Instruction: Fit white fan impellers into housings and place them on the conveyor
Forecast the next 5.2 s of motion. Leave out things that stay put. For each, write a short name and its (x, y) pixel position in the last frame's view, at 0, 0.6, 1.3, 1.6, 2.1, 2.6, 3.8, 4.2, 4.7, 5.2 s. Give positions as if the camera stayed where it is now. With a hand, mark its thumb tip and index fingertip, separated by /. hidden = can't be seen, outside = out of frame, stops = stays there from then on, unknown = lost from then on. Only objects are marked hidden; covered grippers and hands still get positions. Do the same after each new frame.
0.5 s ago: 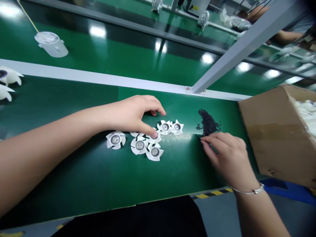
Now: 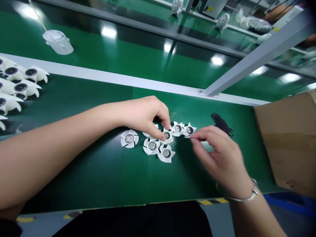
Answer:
white fan impeller: (166, 153) (166, 153) (166, 153) (166, 153) (166, 153) (166, 153) (167, 154) (168, 162) stops
left hand: (165, 138)/(168, 133) (161, 137)/(168, 136) (162, 138)/(167, 135) (161, 137)/(167, 134) (172, 134)/(168, 132) (166, 169)/(170, 148) (163, 156)/(166, 153) (164, 164)/(170, 145) (154, 160)/(163, 129) (152, 154)/(154, 142)
right hand: (195, 139)/(193, 140) (169, 135)/(168, 138) (170, 134)/(171, 136) (176, 127)/(180, 131) (220, 148)/(217, 146) (215, 143)/(215, 145) (174, 165)/(168, 161) (219, 150)/(217, 148) (206, 146)/(206, 147) (155, 147)/(158, 151)

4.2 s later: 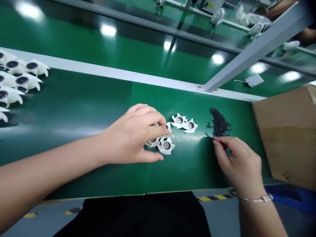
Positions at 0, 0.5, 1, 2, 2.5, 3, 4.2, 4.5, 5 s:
left hand: (162, 154)/(168, 137) (153, 151)/(161, 122) (151, 146)/(153, 135) (156, 139)/(161, 116) (147, 131)/(155, 118) (142, 127)/(151, 116) (144, 127)/(152, 119) (142, 127)/(151, 121) (142, 127)/(149, 122)
right hand: (217, 143)/(214, 141) (204, 138)/(203, 140) (154, 139)/(157, 143) (212, 142)/(211, 141) (207, 135)/(211, 139) (218, 141)/(218, 142) (219, 162)/(218, 162) (167, 128)/(165, 134) (147, 127)/(152, 131)

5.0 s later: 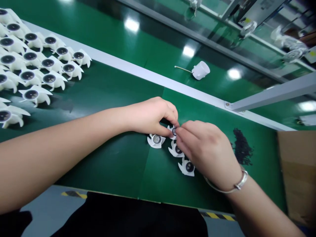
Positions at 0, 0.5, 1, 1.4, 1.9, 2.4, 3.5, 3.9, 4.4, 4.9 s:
white fan impeller: (157, 139) (157, 139) (157, 128) (161, 118) (162, 117) (157, 116) (158, 115) (168, 113) stops
white round housing with wire: (200, 70) (200, 70) (200, 70) (200, 70) (200, 70) (200, 70) (115, 19) (286, 148) hidden hidden
left hand: (171, 135)/(178, 132) (173, 139)/(184, 126) (162, 132)/(173, 111) (160, 123)/(169, 109) (162, 131)/(164, 115) (160, 130)/(158, 113) (157, 132)/(170, 111) (172, 142)/(184, 110) (213, 182)/(215, 135) (201, 171)/(207, 129)
right hand: (177, 136)/(180, 141) (245, 147)/(243, 145) (236, 161)/(232, 159) (245, 156)/(241, 160) (172, 117)/(170, 121) (163, 120)/(166, 124) (131, 45)/(122, 37) (245, 151)/(255, 142) (235, 155)/(240, 145) (222, 151)/(221, 142)

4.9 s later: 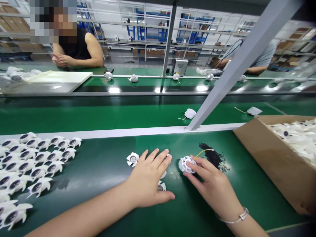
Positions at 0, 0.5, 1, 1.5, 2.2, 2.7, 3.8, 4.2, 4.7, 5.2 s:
white fan impeller: (170, 162) (170, 162) (170, 162) (162, 157) hidden hidden hidden hidden hidden hidden
white fan impeller: (161, 188) (161, 188) (161, 188) (161, 188) (161, 188) (161, 188) (144, 170) (143, 170) (146, 169) (146, 168)
white fan impeller: (133, 159) (133, 159) (133, 159) (133, 159) (133, 159) (133, 159) (136, 138) (134, 138) (139, 137) (138, 136)
white round housing with wire: (188, 165) (55, 124) stops
white round housing with wire: (190, 114) (186, 114) (172, 131) (167, 154) (100, 119) stops
white round housing with wire: (254, 111) (254, 111) (254, 111) (254, 111) (254, 111) (227, 110) (156, 166) (151, 165) (187, 105) (187, 105)
left hand: (177, 200)/(172, 158) (177, 203)/(170, 158) (175, 191)/(165, 154) (164, 172)/(152, 145) (162, 167)/(150, 143) (163, 171)/(155, 146) (155, 181)/(157, 144) (156, 179)/(156, 144) (152, 169)/(156, 141) (151, 168)/(158, 144)
right hand: (190, 171)/(186, 164) (176, 122)/(172, 108) (169, 133)/(171, 127) (165, 163)/(161, 160) (177, 138)/(173, 123) (227, 108)/(229, 105) (164, 173)/(162, 167) (161, 173)/(156, 169) (211, 127)/(216, 111) (312, 128)/outside

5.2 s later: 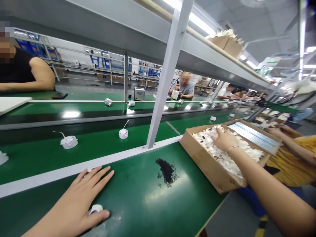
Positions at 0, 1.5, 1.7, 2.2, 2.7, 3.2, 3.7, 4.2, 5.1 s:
white fan impeller: (96, 211) (94, 214) hidden hidden hidden hidden hidden hidden (86, 223)
white fan impeller: (89, 171) (88, 173) (84, 178) stops
white fan impeller: hidden (223, 126) (159, 179) (129, 190) (133, 189) (136, 185) (137, 181) (144, 181) (144, 181)
white fan impeller: hidden hidden hidden (130, 214) (137, 216) stops
white fan impeller: hidden hidden hidden (132, 204) (136, 201) (136, 201) (136, 201) (141, 198) (154, 197)
white fan impeller: hidden hidden hidden hidden (119, 220) (125, 202) (124, 207) stops
left hand: (104, 209)/(113, 174) (105, 215)/(114, 177) (121, 218)/(122, 177) (127, 235)/(122, 192) (116, 229)/(118, 216) (122, 199)/(118, 208) (131, 184)/(130, 182) (129, 179)/(128, 172) (157, 218)/(154, 184)
right hand: (212, 134)/(217, 132) (213, 129)/(220, 131) (156, 184)/(153, 180) (135, 221)/(124, 191) (136, 192)/(123, 181) (139, 191)/(124, 177) (135, 189)/(131, 183) (146, 197)/(147, 188) (168, 187)/(164, 185)

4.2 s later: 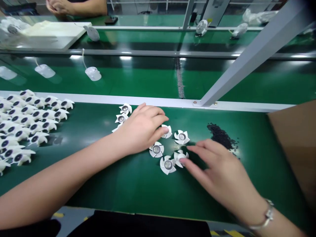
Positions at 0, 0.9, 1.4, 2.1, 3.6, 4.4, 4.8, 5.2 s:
white fan impeller: (181, 159) (191, 158) (191, 158) (192, 158) (195, 165) stops
left hand: (167, 129)/(168, 121) (191, 180)/(198, 148) (191, 166)/(194, 150) (190, 160)/(192, 152) (183, 148)/(187, 139) (170, 139)/(174, 131) (169, 141)/(170, 130) (167, 139)/(169, 130)
right hand: (185, 156)/(187, 147) (215, 159)/(211, 154) (209, 156)/(208, 156) (200, 169)/(193, 164) (196, 149)/(191, 145) (207, 151)/(205, 152) (172, 136)/(173, 140) (170, 138)/(171, 139)

